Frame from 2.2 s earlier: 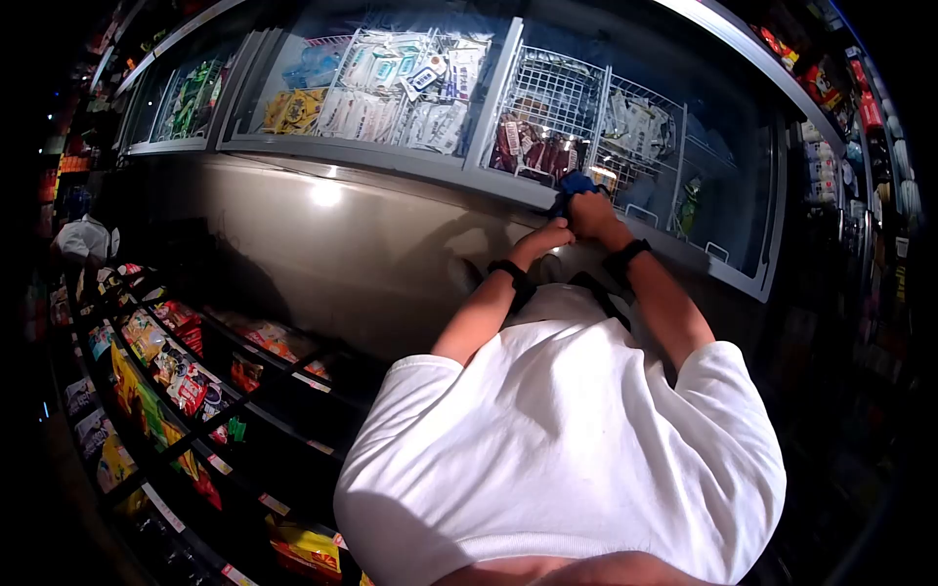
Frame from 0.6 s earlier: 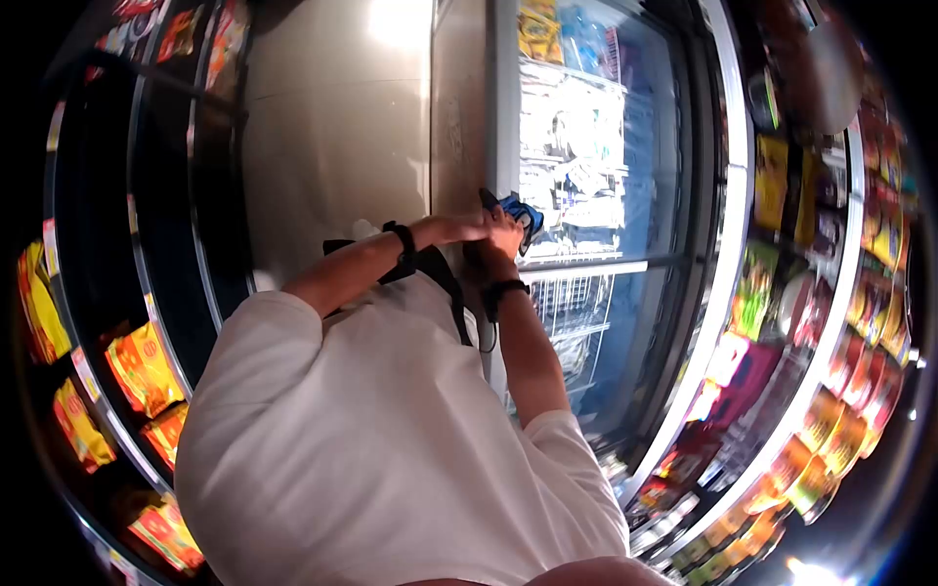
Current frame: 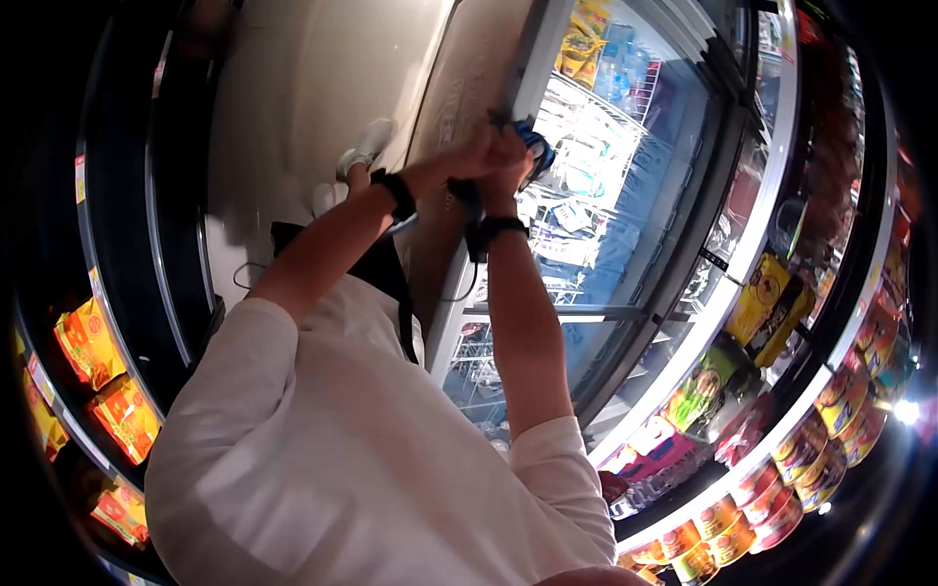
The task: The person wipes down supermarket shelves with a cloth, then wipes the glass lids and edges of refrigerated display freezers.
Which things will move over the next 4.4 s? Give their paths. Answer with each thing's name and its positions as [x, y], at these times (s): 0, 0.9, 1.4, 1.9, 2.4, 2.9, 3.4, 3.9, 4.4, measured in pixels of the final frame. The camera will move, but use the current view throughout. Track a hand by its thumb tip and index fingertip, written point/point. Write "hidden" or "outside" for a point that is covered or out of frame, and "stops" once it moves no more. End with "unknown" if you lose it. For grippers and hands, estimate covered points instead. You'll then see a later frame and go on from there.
blue and gray cleaning cloth: [525, 145] [499, 209] [478, 296] [440, 397] [433, 439] [425, 458] [409, 481] [399, 494] [420, 490]
left hand: [516, 167]/[490, 130] [500, 233]/[502, 187] [476, 309]/[463, 265] [448, 404]/[448, 376] [432, 449]/[439, 437] [423, 466]/[424, 456] [412, 492]/[403, 470] [403, 505]/[397, 487] [422, 506]/[425, 496]
right hand: [477, 138]/[486, 133] [481, 190]/[504, 195] [447, 280]/[472, 280] [428, 401]/[442, 397] [418, 434]/[429, 430] [413, 455]/[421, 451] [401, 476]/[412, 477] [389, 490]/[400, 491] [424, 488]/[433, 485]

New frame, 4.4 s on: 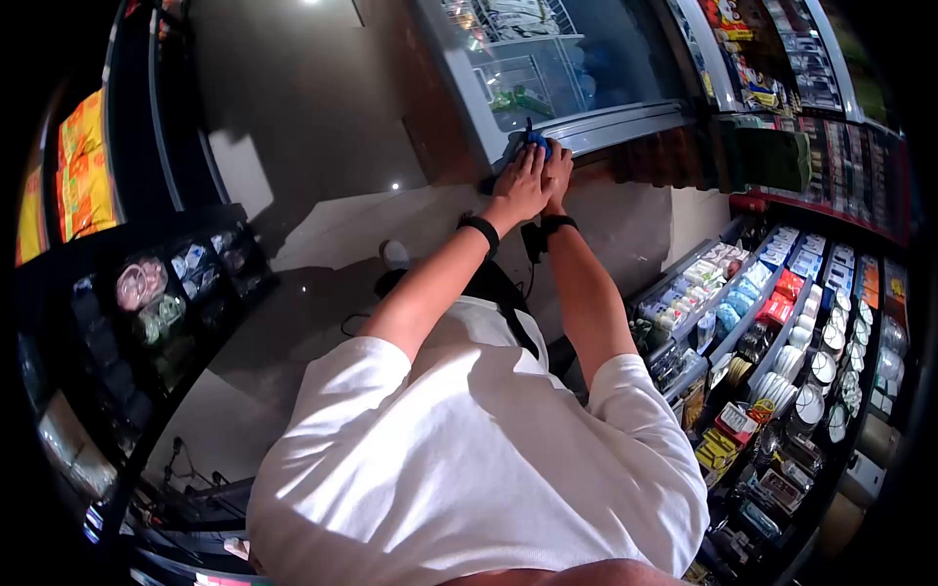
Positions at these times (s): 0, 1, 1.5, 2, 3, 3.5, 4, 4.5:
blue and gray cleaning cloth: [528, 149] [637, 128] [601, 138] [667, 128] [616, 132] [538, 172] [503, 178] [491, 173]
right hand: [536, 150]/[548, 140] [648, 122]/[668, 125] [609, 127]/[640, 139] [670, 123]/[689, 119] [608, 129]/[615, 111] [516, 166]/[512, 151] [481, 182]/[478, 163] [474, 148]/[471, 130]

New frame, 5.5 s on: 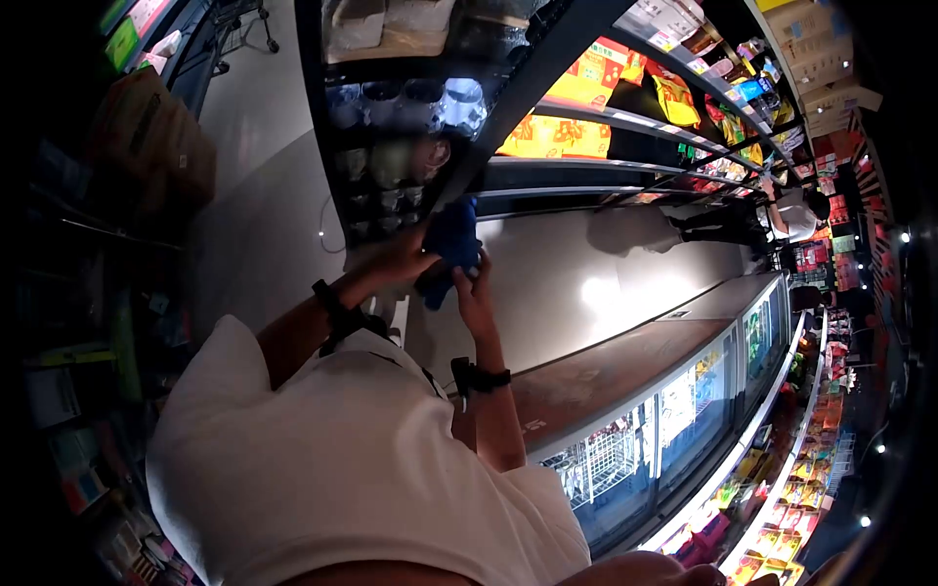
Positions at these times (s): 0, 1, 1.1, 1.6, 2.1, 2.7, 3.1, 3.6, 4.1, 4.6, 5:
blue and gray cleaning cloth: [450, 245] [536, 81] [520, 104] [531, 79] [469, 215] [420, 399] [434, 505] [435, 521] [458, 582] [457, 575] outside
left hand: [449, 255]/[453, 222] [524, 103]/[526, 64] [510, 123]/[513, 87] [514, 108]/[506, 89] [461, 266]/[456, 268] [418, 433]/[398, 420] [416, 510]/[415, 496] [419, 524]/[426, 515] unknown
right hand: [459, 269]/[480, 249] [530, 89]/[551, 75] [519, 110]/[536, 95] [529, 86]/[548, 62] [475, 222]/[484, 205] [424, 388]/[437, 379] [446, 506]/[463, 507] [439, 528]/[454, 525] outside/[477, 585] [459, 581]/[470, 575] outside

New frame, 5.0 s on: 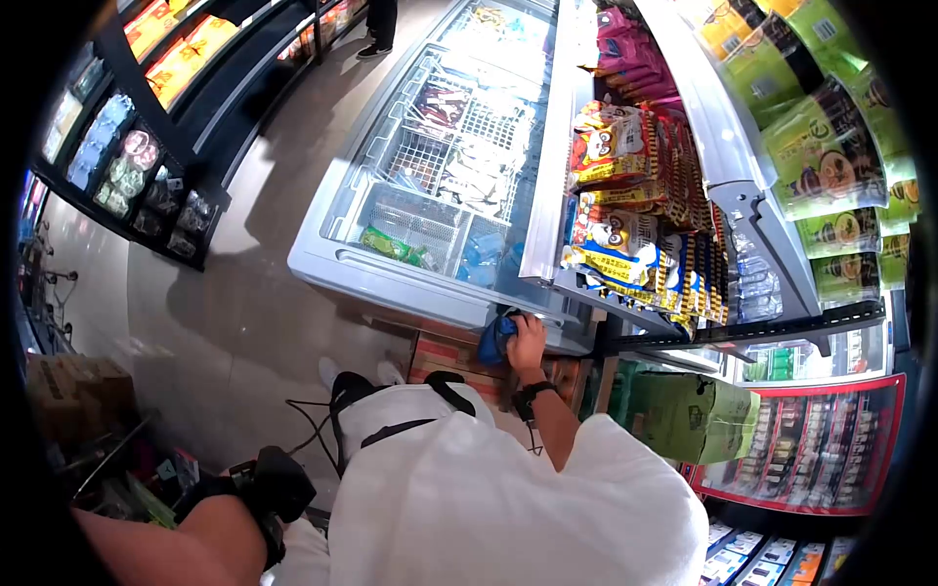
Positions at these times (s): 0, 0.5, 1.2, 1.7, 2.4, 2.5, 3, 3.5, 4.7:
blue and gray cleaning cloth: [500, 335] [408, 314] [274, 323] [93, 320] hidden hidden hidden hidden hidden
right hand: [515, 337]/[513, 316] [422, 322]/[406, 304] [287, 321]/[276, 299] [79, 318]/[74, 302] unknown

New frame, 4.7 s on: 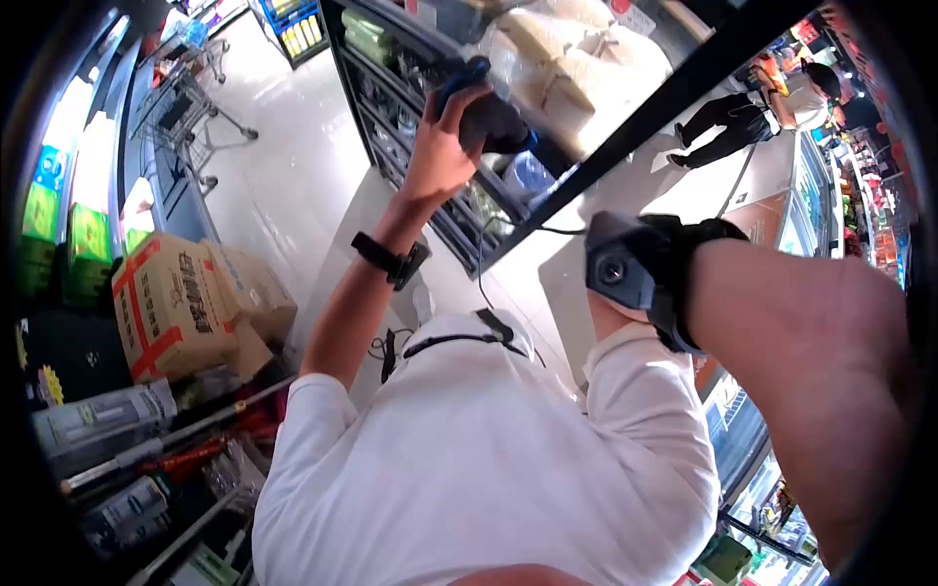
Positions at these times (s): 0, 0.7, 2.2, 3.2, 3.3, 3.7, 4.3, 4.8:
blue and gray cleaning cloth: [484, 114] [445, 94] [545, 207] [612, 350] [632, 370] [686, 434] [713, 498] [724, 477]
left hand: [481, 138]/[488, 90] [441, 119]/[451, 78] [524, 197]/[549, 181] [621, 350]/[626, 331] [642, 377]/[655, 359] [685, 424]/[692, 417] [702, 482]/[716, 476] [720, 468]/[730, 464]

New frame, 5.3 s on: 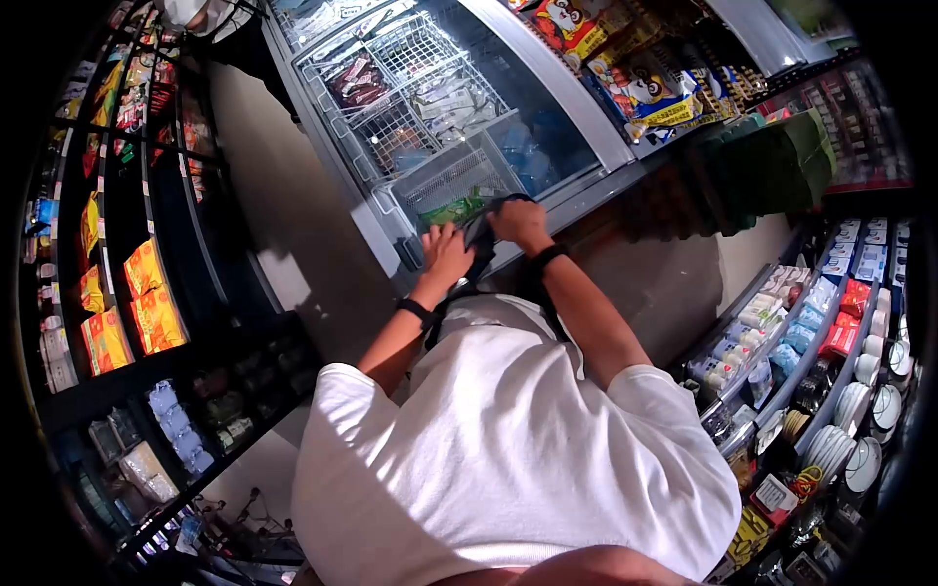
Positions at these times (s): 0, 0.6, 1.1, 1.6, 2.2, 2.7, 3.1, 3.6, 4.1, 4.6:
blue and gray cleaning cloth: [481, 234] [475, 228] [521, 177] [516, 181] [449, 251] [454, 259] [530, 211] [508, 224] [487, 214] [383, 207]
left hand: [472, 247]/[460, 237] [487, 242]/[480, 207] [533, 194]/[523, 155] [507, 185]/[510, 165] [437, 266]/[435, 246] [452, 267]/[450, 249] [524, 220]/[510, 201] [506, 236]/[483, 220] [472, 219]/[463, 198] [365, 205]/[360, 178]
right hand: [491, 216]/[506, 217] [476, 205]/[485, 204] [527, 164]/[537, 163] [526, 159]/[547, 166] [451, 228]/[478, 222] [470, 243]/[478, 229] [548, 192]/[562, 183] [521, 193]/[546, 187] [516, 193]/[537, 194] [391, 214]/[411, 201]

